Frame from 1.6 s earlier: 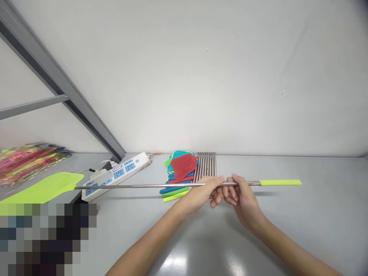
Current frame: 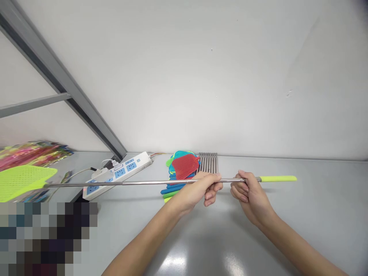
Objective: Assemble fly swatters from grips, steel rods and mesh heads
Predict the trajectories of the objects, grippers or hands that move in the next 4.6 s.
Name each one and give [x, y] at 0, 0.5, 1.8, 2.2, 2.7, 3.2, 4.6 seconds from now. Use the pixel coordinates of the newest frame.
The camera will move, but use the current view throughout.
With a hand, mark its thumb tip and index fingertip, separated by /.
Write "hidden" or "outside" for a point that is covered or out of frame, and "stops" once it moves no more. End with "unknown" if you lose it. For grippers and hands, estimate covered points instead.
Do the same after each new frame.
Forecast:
lime green telescopic fly swatter: [144, 182] [155, 182] [210, 171] [210, 170] [225, 162] [240, 177] [259, 183]
left hand: [221, 174]/[215, 192] [216, 169]/[217, 187] [189, 166]/[194, 167] [188, 165]/[191, 166] [173, 155]/[181, 160] [178, 166]/[190, 173] [188, 169]/[207, 179]
right hand: [239, 171]/[250, 190] [246, 166]/[256, 185] [235, 170]/[233, 171] [235, 169]/[233, 170] [256, 160]/[255, 164] [256, 163]/[254, 185] [248, 166]/[254, 189]

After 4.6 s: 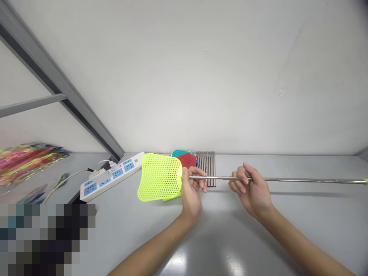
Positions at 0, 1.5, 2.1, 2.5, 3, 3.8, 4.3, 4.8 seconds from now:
lime green telescopic fly swatter: [253, 179] [256, 191] [261, 204] [262, 206] [260, 200] [227, 179] [221, 179] [237, 182]
left hand: [185, 168]/[204, 177] [193, 190]/[214, 190] [202, 196]/[220, 193] [206, 200]/[224, 197] [203, 196]/[224, 193] [174, 171]/[195, 170] [171, 172]/[195, 172] [181, 177]/[201, 179]
right hand: [243, 163]/[249, 184] [236, 177]/[240, 199] [233, 186]/[237, 208] [232, 189]/[236, 213] [229, 185]/[234, 208] [237, 165]/[235, 177] [242, 165]/[241, 178] [239, 167]/[241, 184]

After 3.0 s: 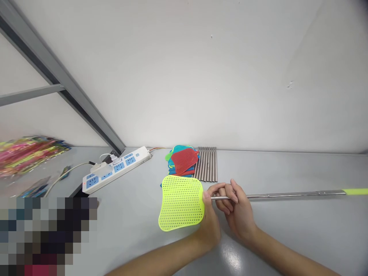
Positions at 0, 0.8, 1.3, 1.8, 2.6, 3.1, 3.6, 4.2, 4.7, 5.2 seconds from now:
lime green telescopic fly swatter: [263, 196] [230, 174] [224, 174] [240, 177] [235, 186] [234, 193] [239, 193] [244, 186] [236, 185] [239, 185]
left hand: [205, 191]/[226, 188] [175, 165]/[197, 164] [173, 166]/[197, 166] [182, 171]/[203, 173] [187, 178]/[207, 182] [195, 185]/[217, 189] [201, 184]/[221, 185] [198, 174]/[217, 170] [198, 171]/[222, 169] [204, 173]/[227, 174]
right hand: [231, 181]/[236, 204] [240, 160]/[238, 172] [245, 160]/[244, 174] [243, 162]/[244, 179] [240, 169]/[237, 186] [234, 177]/[232, 196] [233, 177]/[230, 194] [240, 170]/[239, 186] [240, 170]/[239, 183] [243, 170]/[244, 185]

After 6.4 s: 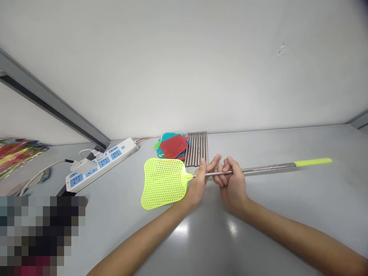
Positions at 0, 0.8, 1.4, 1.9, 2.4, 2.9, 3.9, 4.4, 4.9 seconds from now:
lime green telescopic fly swatter: [235, 172] [237, 158] [238, 164] [240, 173] [241, 182] [240, 166] [233, 168] [234, 173] [224, 168]
left hand: [203, 160]/[220, 156] [180, 152]/[200, 149] [188, 165]/[203, 160] [191, 171]/[205, 165] [200, 177]/[215, 168] [195, 172]/[211, 167] [202, 175]/[214, 190] [202, 175]/[215, 191] [195, 168]/[204, 179]
right hand: [229, 158]/[229, 173] [235, 143]/[229, 158] [227, 151]/[227, 165] [222, 160]/[223, 174] [220, 167]/[221, 184] [215, 158]/[215, 171] [240, 151]/[239, 167] [234, 157]/[234, 173] [227, 153]/[226, 167]

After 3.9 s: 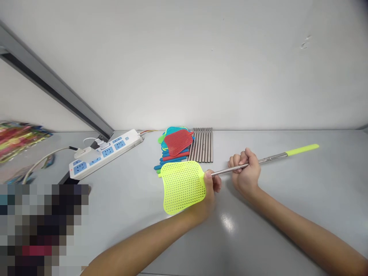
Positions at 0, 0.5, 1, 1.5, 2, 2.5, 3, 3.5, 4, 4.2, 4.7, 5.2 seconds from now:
lime green telescopic fly swatter: [240, 166] [241, 171] [230, 166] [230, 159] [227, 162] [224, 167] [228, 163] [227, 159] [225, 164] [223, 164] [226, 166] [225, 169]
left hand: [207, 171]/[219, 187] [208, 171]/[219, 188] [200, 164]/[209, 175] [206, 164]/[211, 180] [209, 164]/[214, 180] [211, 167]/[218, 183] [208, 163]/[215, 179] [198, 161]/[206, 172] [198, 161]/[202, 170] [199, 161]/[204, 170] [203, 162]/[207, 176] [202, 165]/[209, 180]
right hand: [247, 149]/[246, 166] [241, 154]/[240, 171] [234, 150]/[232, 164] [257, 138]/[257, 150] [252, 144]/[255, 155] [245, 148]/[248, 160] [246, 145]/[247, 158] [246, 143]/[247, 155] [241, 151]/[242, 162] [239, 152]/[240, 163] [241, 153]/[243, 164] [241, 157]/[241, 168]

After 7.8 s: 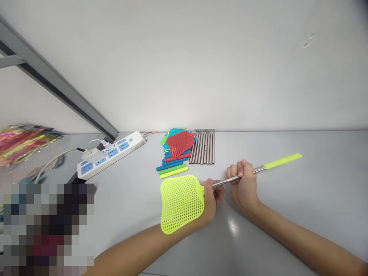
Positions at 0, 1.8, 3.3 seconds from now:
lime green telescopic fly swatter: [230, 180] [241, 168] [237, 167]
right hand: [241, 161]/[244, 176] [255, 135]/[257, 146] [253, 131]/[263, 147]

